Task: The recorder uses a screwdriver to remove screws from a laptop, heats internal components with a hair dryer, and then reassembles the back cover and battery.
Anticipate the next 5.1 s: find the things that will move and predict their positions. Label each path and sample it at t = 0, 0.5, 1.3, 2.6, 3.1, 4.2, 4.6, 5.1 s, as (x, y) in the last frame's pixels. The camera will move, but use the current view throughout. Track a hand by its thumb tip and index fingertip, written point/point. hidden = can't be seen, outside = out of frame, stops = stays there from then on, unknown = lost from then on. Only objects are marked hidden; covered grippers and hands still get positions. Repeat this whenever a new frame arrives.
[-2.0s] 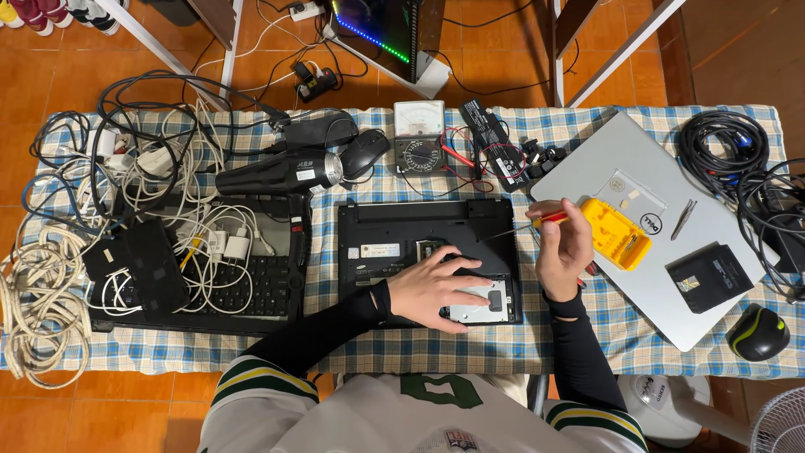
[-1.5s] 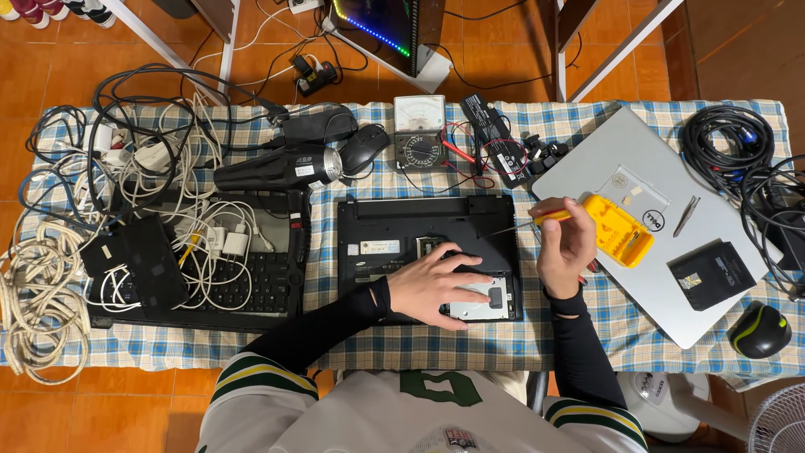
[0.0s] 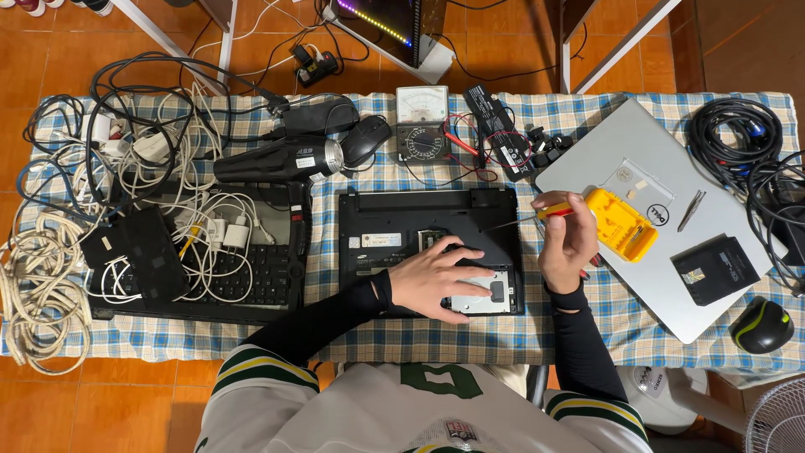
red and yellow screwdriver: (543, 214) (544, 213) (543, 213) (544, 213) (548, 218) (579, 212) (551, 207) (609, 277)
left hand: (466, 321)/(486, 293) (466, 322)/(486, 294) (464, 321)/(485, 293) (465, 324)/(487, 295) (471, 324)/(492, 293) (483, 319)/(499, 275) (387, 281)/(372, 244) (386, 279)/(357, 241)
right hand: (553, 218)/(568, 194) (550, 218)/(570, 191) (551, 218)/(568, 190) (550, 215)/(569, 192) (544, 216)/(570, 198) (546, 213)/(568, 187) (541, 205)/(561, 182) (594, 254)/(605, 261)

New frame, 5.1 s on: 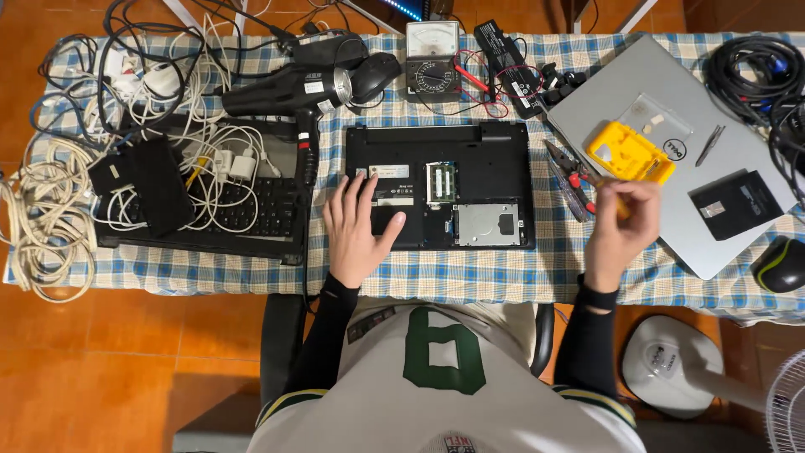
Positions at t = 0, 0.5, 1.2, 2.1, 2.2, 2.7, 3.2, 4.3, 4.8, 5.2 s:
red and yellow screwdriver: (616, 201) (545, 197) hidden (540, 205) (544, 199) stops
black hair dryer: (293, 91) (293, 91) (288, 83) (282, 91) (332, 117) (546, 185) (645, 220) (620, 265) (614, 257) (604, 260)
left hand: (400, 216)/(374, 179) (401, 216)/(375, 182) (330, 128)/(286, 112) (326, 164)/(279, 141) (363, 187)/(324, 161) (488, 281)/(455, 213) (468, 289)/(467, 257) (386, 201)/(363, 173) stops
right hand: (602, 187)/(613, 192) (552, 201)/(554, 188) (536, 200)/(533, 190) (542, 215)/(542, 198) (501, 222)/(507, 190) (497, 218)/(485, 214) (591, 246)/(590, 243) (586, 298)/(593, 295) (581, 293)/(585, 290) (573, 289)/(576, 282)

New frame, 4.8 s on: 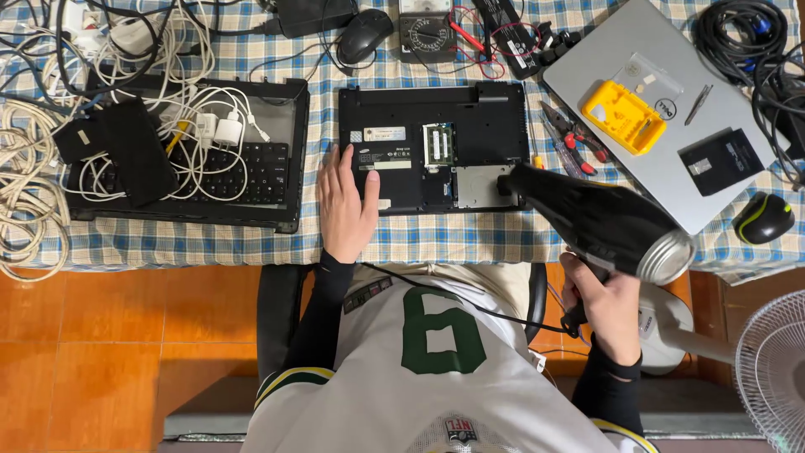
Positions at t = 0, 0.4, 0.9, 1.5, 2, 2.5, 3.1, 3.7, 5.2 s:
black hair dryer: (601, 220) (593, 223) (581, 220) (559, 205) (555, 209) (548, 218) (540, 218) (526, 213) (512, 207)
left hand: (372, 176)/(348, 148) (371, 175)/(345, 148) (372, 175)/(346, 147) (371, 174)/(345, 145) (368, 176)/(343, 148) (366, 177)/(342, 148) (368, 178)/(344, 148) (366, 178)/(344, 148) (358, 176)/(326, 145)
right hand: (569, 259)/(573, 257) (562, 255)/(565, 249) (550, 255)/(550, 253) (525, 245)/(527, 240) (520, 246)/(525, 244) (514, 253)/(516, 250) (511, 254)/(515, 253) (502, 254)/(505, 252) (492, 247)/(494, 239)

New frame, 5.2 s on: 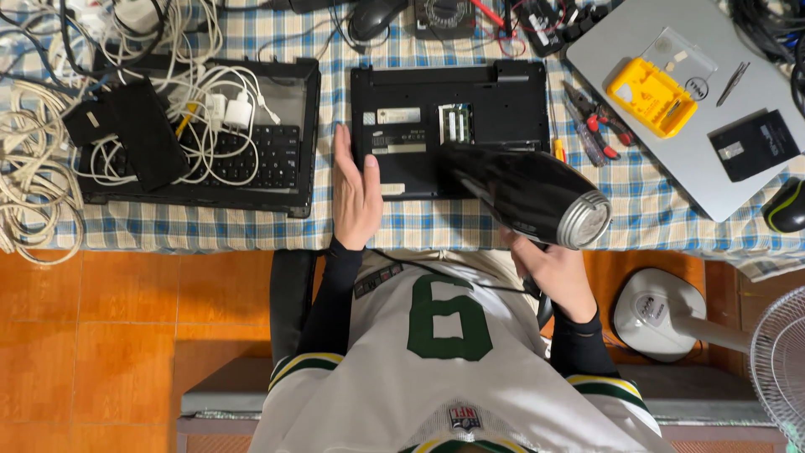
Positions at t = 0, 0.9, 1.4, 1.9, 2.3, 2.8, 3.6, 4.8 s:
black hair dryer: (530, 193) (473, 157) (446, 105) (453, 89) (475, 79) (438, 63) (575, 124) (602, 166)
left hand: (370, 159)/(338, 125) (326, 159)/(313, 126) (326, 162)/(324, 126) (328, 160)/(313, 127) (329, 159)/(315, 127) (328, 159)/(320, 127) (334, 165)/(323, 133) (344, 158)/(335, 132)
right hand: (506, 233)/(509, 225) (465, 204)/(462, 170) (435, 157)/(431, 150) (436, 141)/(439, 150) (454, 134)/(451, 145) (420, 118)/(424, 120) (530, 166)/(521, 173) (557, 195)/(552, 199)

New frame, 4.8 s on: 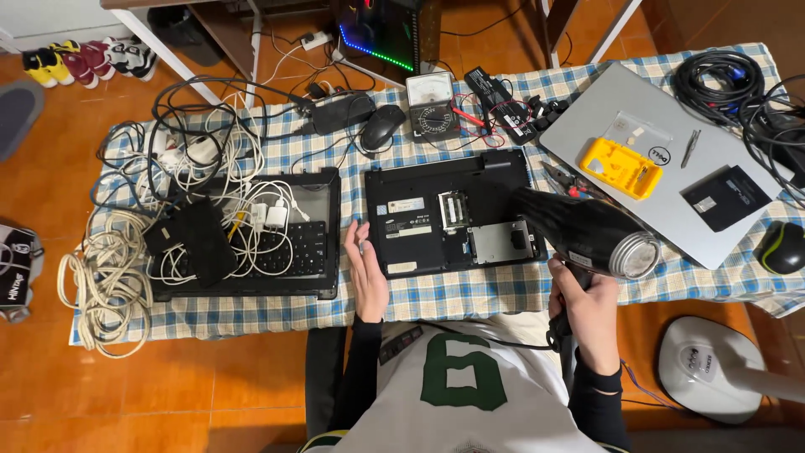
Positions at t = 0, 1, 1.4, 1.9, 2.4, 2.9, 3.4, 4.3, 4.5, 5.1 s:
black hair dryer: (590, 234) (591, 211) (591, 207) (591, 210) (603, 207) (606, 206) (587, 204) (592, 202) (589, 204) (585, 205)
left hand: (363, 243)/(354, 220) (369, 248)/(368, 226) (378, 252)/(369, 228) (385, 251)/(374, 227) (386, 252)/(374, 227) (388, 252)/(374, 228) (393, 233)/(362, 214) (395, 234)/(369, 216) stops
right hand: (553, 262)/(550, 265) (558, 242)/(557, 254) (560, 235)/(560, 236) (556, 238)/(556, 240) (568, 239)/(570, 242) (573, 235)/(572, 240) (562, 234)/(563, 239) (560, 232)/(560, 235) (560, 234)/(561, 236) (556, 235)/(555, 243)

